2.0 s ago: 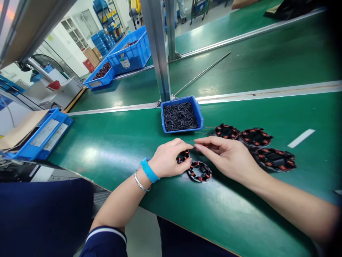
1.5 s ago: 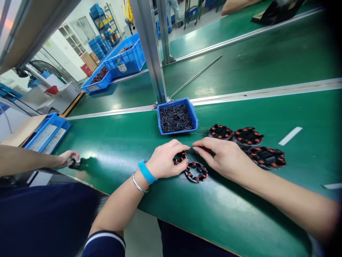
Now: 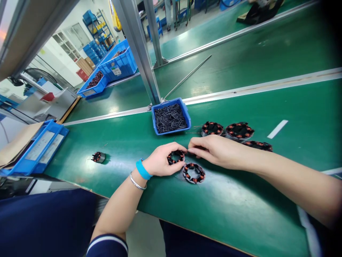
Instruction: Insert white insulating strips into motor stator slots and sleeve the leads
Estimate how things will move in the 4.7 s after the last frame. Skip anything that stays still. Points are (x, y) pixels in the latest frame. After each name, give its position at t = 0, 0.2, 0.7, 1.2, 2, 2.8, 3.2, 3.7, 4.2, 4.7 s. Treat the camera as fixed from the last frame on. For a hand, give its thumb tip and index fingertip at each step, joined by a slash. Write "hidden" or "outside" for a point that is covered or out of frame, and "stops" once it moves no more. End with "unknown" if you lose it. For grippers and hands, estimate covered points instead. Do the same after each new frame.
motor stator with copper windings: (176, 157) (176, 157) (176, 158) (176, 157) (175, 158) (177, 155) (177, 155) (172, 156) (174, 158) (230, 151)
motor stator with copper windings: (193, 173) (193, 173) (193, 173) (193, 173) (193, 173) (193, 173) (193, 173) (193, 173) (193, 173) (250, 167)
left hand: (185, 164)/(188, 154) (185, 164)/(188, 154) (185, 165)/(187, 154) (184, 166)/(186, 153) (184, 165)/(188, 155) (188, 162)/(187, 151) (188, 159)/(185, 148) (185, 167)/(177, 151) (189, 179)/(180, 147) (264, 190)/(233, 126)
right hand: (189, 149)/(195, 156) (192, 152)/(193, 158) (188, 150)/(200, 162) (192, 152)/(188, 158) (192, 151)/(190, 155) (188, 146)/(189, 151) (185, 154)/(177, 155) (178, 152)/(178, 158) (181, 131)/(184, 130) unknown

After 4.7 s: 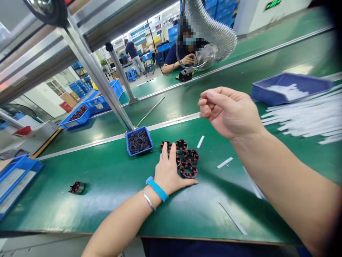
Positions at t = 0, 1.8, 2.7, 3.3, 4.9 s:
motor stator with copper windings: (177, 161) (202, 138) stops
motor stator with copper windings: (188, 170) (219, 143) stops
motor stator with copper windings: (166, 147) (166, 147) (176, 160) (167, 164) (180, 174)
bunch of long white insulating strips: hidden hidden hidden (217, 156) (193, 173)
short white insulating strip: (255, 186) (237, 180) (230, 168) hidden hidden
left hand: (198, 185)/(174, 144) (228, 187)/(221, 184) (183, 163)/(177, 154) (162, 159)/(170, 163) (180, 177)/(180, 171)
right hand: (200, 95)/(205, 96) (236, 199)/(231, 187) (301, 114)/(297, 121) (191, 157)/(190, 162) (177, 175)/(184, 176)

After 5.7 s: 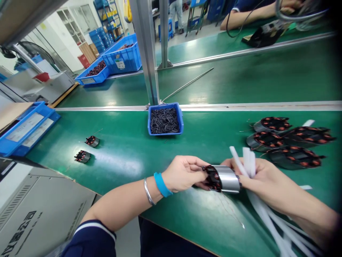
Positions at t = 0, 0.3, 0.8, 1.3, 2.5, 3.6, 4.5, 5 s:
motor stator with copper windings: (222, 179) (206, 166) (206, 165) (224, 173) (214, 178) (226, 180) (212, 172) (209, 170)
bunch of long white insulating strips: (262, 207) (283, 204) (318, 211) (278, 206) (314, 204) (267, 204) (302, 209) (330, 224)
left hand: (218, 181)/(212, 169) (216, 164)/(207, 162) (210, 170)/(209, 159) (223, 181)/(218, 162) (220, 183)/(219, 170) (220, 179)/(216, 174) (221, 175)/(218, 167) (216, 171)/(209, 165)
right hand: (221, 174)/(222, 178) (235, 152)/(234, 169) (246, 171)/(239, 180) (229, 169)/(230, 174) (276, 144)/(251, 155) (225, 175)/(224, 179) (230, 164)/(227, 177) (247, 166)/(248, 178)

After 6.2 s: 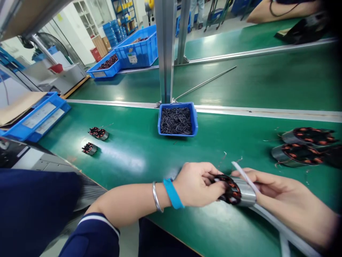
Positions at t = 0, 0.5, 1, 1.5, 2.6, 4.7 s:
motor stator with copper windings: (236, 191) (246, 200) (230, 189) (246, 188) (253, 199) (241, 200)
bunch of long white insulating strips: (283, 225) (302, 238) outside outside outside (306, 228)
left hand: (228, 187)/(228, 182) (235, 191)/(237, 190) (231, 183)/(233, 183) (231, 191)/(237, 175) (238, 201)/(226, 184) (229, 197)/(241, 180)
right hand: (232, 194)/(234, 188) (243, 194)/(244, 200) (258, 197)/(261, 203) (263, 201)/(265, 202) (248, 200)/(245, 200) unknown

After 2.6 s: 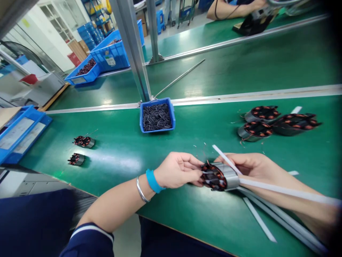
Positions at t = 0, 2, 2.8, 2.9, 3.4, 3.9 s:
motor stator with copper windings: (221, 176) (215, 179) (220, 183) (219, 184) (196, 162) (188, 159)
bunch of long white insulating strips: (281, 203) (261, 190) (272, 192) (273, 195) (319, 161) (295, 163)
left hand: (210, 181)/(203, 168) (205, 179)/(214, 162) (211, 184)/(209, 172) (211, 183)/(209, 172) (207, 171)/(201, 156) (202, 164)/(193, 147)

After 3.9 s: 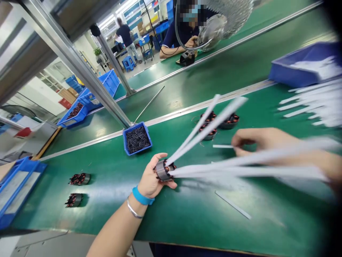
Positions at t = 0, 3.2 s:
motor stator with copper windings: (164, 170) (180, 176)
bunch of long white insulating strips: (224, 153) (214, 186)
left hand: (172, 171)/(168, 159) (181, 174)/(176, 173)

